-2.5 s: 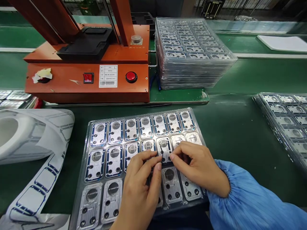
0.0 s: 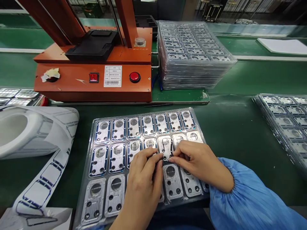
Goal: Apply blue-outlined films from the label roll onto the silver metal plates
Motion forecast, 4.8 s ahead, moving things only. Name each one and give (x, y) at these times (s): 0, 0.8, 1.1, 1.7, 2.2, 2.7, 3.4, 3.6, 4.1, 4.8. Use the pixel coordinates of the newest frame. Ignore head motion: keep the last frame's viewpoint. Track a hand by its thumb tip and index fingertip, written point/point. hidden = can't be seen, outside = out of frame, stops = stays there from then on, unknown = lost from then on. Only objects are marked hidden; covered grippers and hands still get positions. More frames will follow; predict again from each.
silver metal plate: (166, 148) (170, 143) (174, 145) (173, 146) (171, 149) (169, 152) (165, 163) (165, 164) (164, 173) (165, 176)
blue-outlined film: (166, 151) (171, 146) (174, 149) (173, 149) (172, 151) (170, 155) (165, 165) (165, 167) (164, 175) (165, 178)
left hand: (158, 163)/(163, 155) (156, 167)/(164, 152) (156, 171)/(150, 148) (162, 158)/(165, 152) (164, 159)/(166, 157) (161, 163)/(163, 157) (159, 164)/(160, 160) (159, 166)/(162, 162) (154, 167)/(160, 160) (154, 166)/(161, 166)
right hand: (171, 158)/(177, 161) (178, 155)/(182, 158) (180, 159)/(185, 162) (179, 160)/(183, 161) (178, 163)/(182, 163) (177, 165)/(180, 167) (174, 174)/(180, 177) (173, 179)/(180, 180) (171, 185)/(179, 186) (189, 197)/(176, 190)

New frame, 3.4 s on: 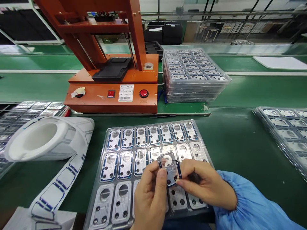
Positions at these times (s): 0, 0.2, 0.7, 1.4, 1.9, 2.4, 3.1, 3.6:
silver metal plate: (169, 169) (169, 171) (169, 179) (170, 181) (171, 182) (171, 186) (174, 189) (174, 189)
blue-outlined film: (170, 171) (170, 173) (169, 180) (170, 182) (172, 183) (171, 187) (175, 191) (175, 191)
left hand: (164, 170)/(165, 166) (164, 171)/(167, 168) (160, 172)/(165, 167) (160, 171)/(166, 172) (160, 170)/(164, 168) (161, 172)/(166, 173) (165, 175)/(172, 178) (164, 174)/(170, 177)
right hand: (178, 180)/(183, 183) (177, 185)/(184, 187) (176, 191)/(183, 193) (191, 198)/(180, 195) (198, 197)/(183, 177) (178, 186)/(184, 195) (179, 184)/(187, 189) (181, 194)/(191, 198)

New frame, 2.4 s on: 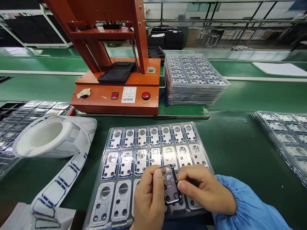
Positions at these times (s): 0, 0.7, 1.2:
left hand: (160, 171)/(166, 173) (164, 174)/(171, 177) (164, 173)/(169, 177)
right hand: (177, 185)/(182, 194) (178, 183)/(186, 189) (179, 193)/(189, 197)

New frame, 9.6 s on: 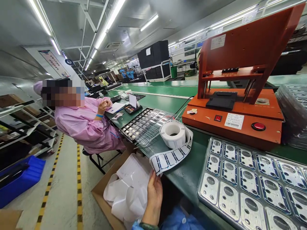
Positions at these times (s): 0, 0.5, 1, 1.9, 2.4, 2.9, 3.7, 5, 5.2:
blue-outlined film: (155, 164) (150, 171) (145, 172) (151, 179) (152, 185) (180, 181) (226, 196) outside outside
left hand: (155, 173)/(153, 169) (148, 176)/(144, 172) (148, 177)/(144, 175) (153, 186)/(152, 184) (155, 193)/(154, 190) (177, 186)/(178, 186) (221, 202)/(219, 204) outside outside

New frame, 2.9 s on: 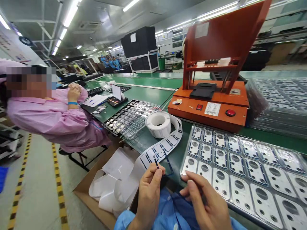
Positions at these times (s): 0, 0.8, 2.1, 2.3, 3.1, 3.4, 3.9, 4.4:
blue-outlined film: (163, 165) (201, 172) (295, 165) (295, 166) (283, 172) stops
left hand: (160, 171)/(161, 170) (197, 178)/(196, 180) (286, 162)/(274, 160) (291, 165)/(281, 169) (276, 172)/(275, 179) (277, 172)/(276, 179) stops
right hand: (190, 184)/(185, 173) (217, 183)/(215, 190) outside outside (301, 182)/(305, 192) (300, 182)/(302, 191) (299, 182)/(302, 191) (299, 183)/(298, 190)

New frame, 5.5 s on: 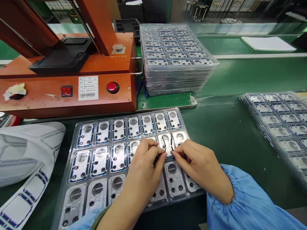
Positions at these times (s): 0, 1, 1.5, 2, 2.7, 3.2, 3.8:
silver metal plate: (166, 144) (166, 144) (170, 140) (171, 141) (169, 143) (169, 146) (166, 152)
blue-outlined film: (168, 146) (167, 146) (171, 144) (170, 145) (169, 146) (168, 149) (166, 155)
left hand: (162, 153)/(165, 153) (161, 153)/(163, 155) (161, 153)/(167, 153) (163, 156)/(163, 139) (164, 154)/(162, 144) (163, 155)/(163, 149) (159, 155)/(160, 154)
right hand: (177, 152)/(177, 158) (173, 153)/(177, 156) (181, 152)/(182, 155) (180, 155)/(182, 159) (177, 156)/(180, 160) (176, 160)/(179, 163) (175, 165)/(176, 169)

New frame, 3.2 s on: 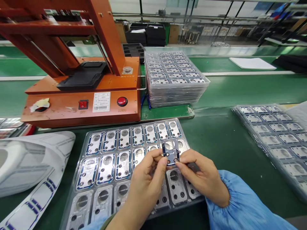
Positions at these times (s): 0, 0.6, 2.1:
silver metal plate: (171, 153) (168, 158) (166, 165)
blue-outlined film: (171, 155) (168, 160) (166, 166)
left hand: (166, 160)/(166, 154) (163, 159)/(163, 159) (154, 157)/(159, 160)
right hand: (178, 164)/(180, 167) (177, 169)/(178, 172) (189, 183)/(175, 171)

